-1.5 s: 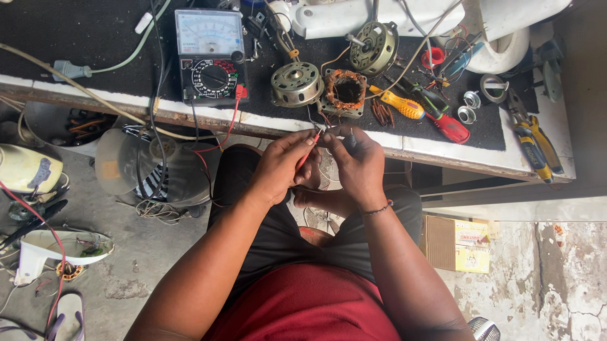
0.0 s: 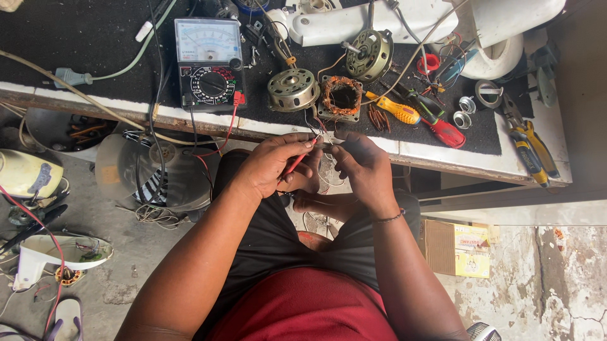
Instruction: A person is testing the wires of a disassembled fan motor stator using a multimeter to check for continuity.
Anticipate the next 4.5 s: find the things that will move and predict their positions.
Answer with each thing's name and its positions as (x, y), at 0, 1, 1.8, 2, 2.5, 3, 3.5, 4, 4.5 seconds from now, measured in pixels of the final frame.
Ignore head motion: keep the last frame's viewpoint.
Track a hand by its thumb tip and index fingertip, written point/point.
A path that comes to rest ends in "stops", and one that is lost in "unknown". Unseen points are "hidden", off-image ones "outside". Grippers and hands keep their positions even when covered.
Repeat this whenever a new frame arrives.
red multimeter probe: (300, 157) (296, 154) (295, 148) (294, 147) (295, 147) (298, 126) (292, 118) stops
black multimeter probe: (340, 144) (349, 137) (356, 132) (356, 131) (360, 133) (360, 135) (359, 139) (362, 133) (365, 132)
left hand: (312, 147)/(317, 139) (307, 142)/(313, 135) (300, 137)/(308, 125) (299, 136)/(307, 124) (305, 136)/(313, 130) (315, 127)/(310, 134) (312, 124)/(309, 124) (307, 128)/(303, 124) (307, 129)/(301, 129)
right hand: (336, 147)/(339, 138) (330, 130)/(335, 125) (340, 122)/(340, 118) (340, 121)/(341, 118) (338, 122)/(340, 119) (337, 122)/(339, 119) (332, 131)/(337, 120) (339, 121)/(339, 115) (340, 120)/(340, 117)

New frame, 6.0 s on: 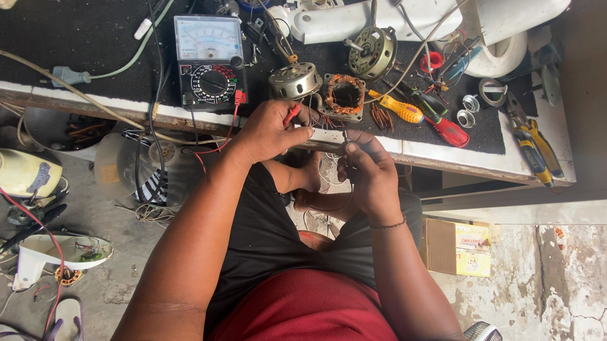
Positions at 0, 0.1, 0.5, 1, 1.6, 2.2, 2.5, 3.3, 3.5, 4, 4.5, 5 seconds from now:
red multimeter probe: (290, 117) (291, 116) (290, 116) (290, 116) (291, 115) (288, 117) (289, 117) (287, 111) (286, 113) (278, 217) (390, 147) (360, 134)
black multimeter probe: (348, 153) (346, 154) (358, 146) (334, 143) (331, 142) (322, 143) (323, 146) (318, 151) stops
left hand: (307, 134)/(308, 131) (308, 135)/(308, 133) (308, 134)/(314, 129) (310, 132)/(316, 128) (305, 126)/(313, 130) (310, 134)/(316, 126) (313, 134)/(319, 126) (312, 129)/(316, 127) (314, 130)/(315, 127) (312, 129)/(314, 127) stops
right hand: (350, 148)/(346, 134) (348, 149)/(344, 136) (344, 147)/(344, 138) (314, 136)/(317, 117) (332, 150)/(328, 130) (322, 146)/(322, 128) (325, 143)/(321, 126) (265, 176)/(275, 149) (264, 166)/(267, 155) (280, 243)/(278, 243) (387, 160)/(378, 146) (336, 139)/(349, 120)

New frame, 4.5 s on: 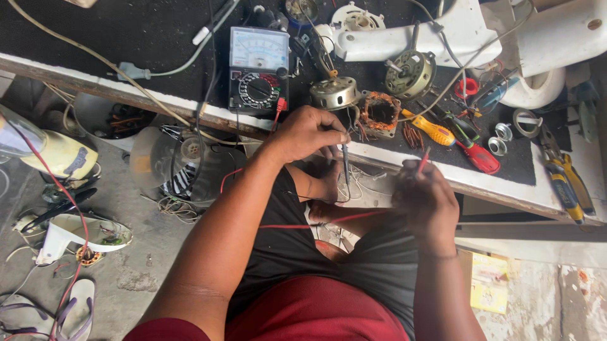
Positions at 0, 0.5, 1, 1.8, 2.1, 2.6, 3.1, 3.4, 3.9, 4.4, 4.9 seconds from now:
red multimeter probe: (422, 166) (394, 150) (390, 141) (374, 151) (370, 149) (371, 147) (370, 147) (371, 147) (370, 144) (363, 148) (356, 151)
right hand: (418, 177)/(410, 163) (370, 152)/(385, 135) (370, 138)/(371, 132) (372, 152)/(373, 139) (369, 154)/(374, 139) (369, 149)/(371, 139) (368, 151)/(370, 139) (371, 149)/(371, 138) (371, 148)/(371, 140) (371, 149)/(375, 141) (356, 154)/(360, 152)

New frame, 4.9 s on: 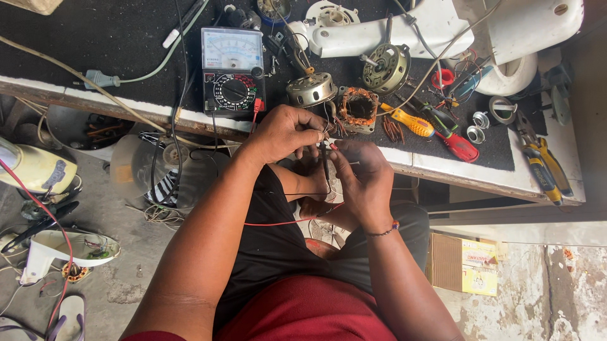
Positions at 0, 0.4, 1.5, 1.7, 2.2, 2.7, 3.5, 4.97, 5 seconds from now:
red multimeter probe: (334, 149) (331, 145) (338, 160) (343, 164) (346, 164) (348, 157) hidden (347, 171) (347, 171)
black multimeter probe: (324, 161) (327, 160) (328, 152) (327, 150) (328, 151) (330, 148) (334, 156) stops
right hand: (334, 152)/(338, 149) (332, 150)/(335, 143) (322, 156)/(335, 147) (328, 159)/(335, 151) (329, 153)/(332, 146) (330, 151)/(337, 143) (349, 150)/(346, 127) (347, 154)/(348, 143) (347, 153)/(348, 142)

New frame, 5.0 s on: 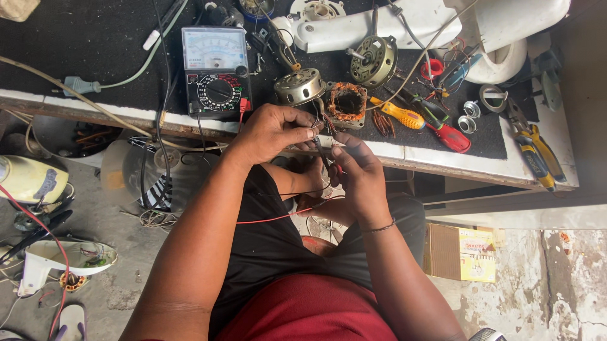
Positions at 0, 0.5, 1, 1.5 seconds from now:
red multimeter probe: (339, 168) (355, 139) (350, 137) (353, 130)
right hand: (337, 150)/(338, 138) (333, 134)/(343, 118) (338, 130)/(342, 123) (342, 123)/(345, 120)

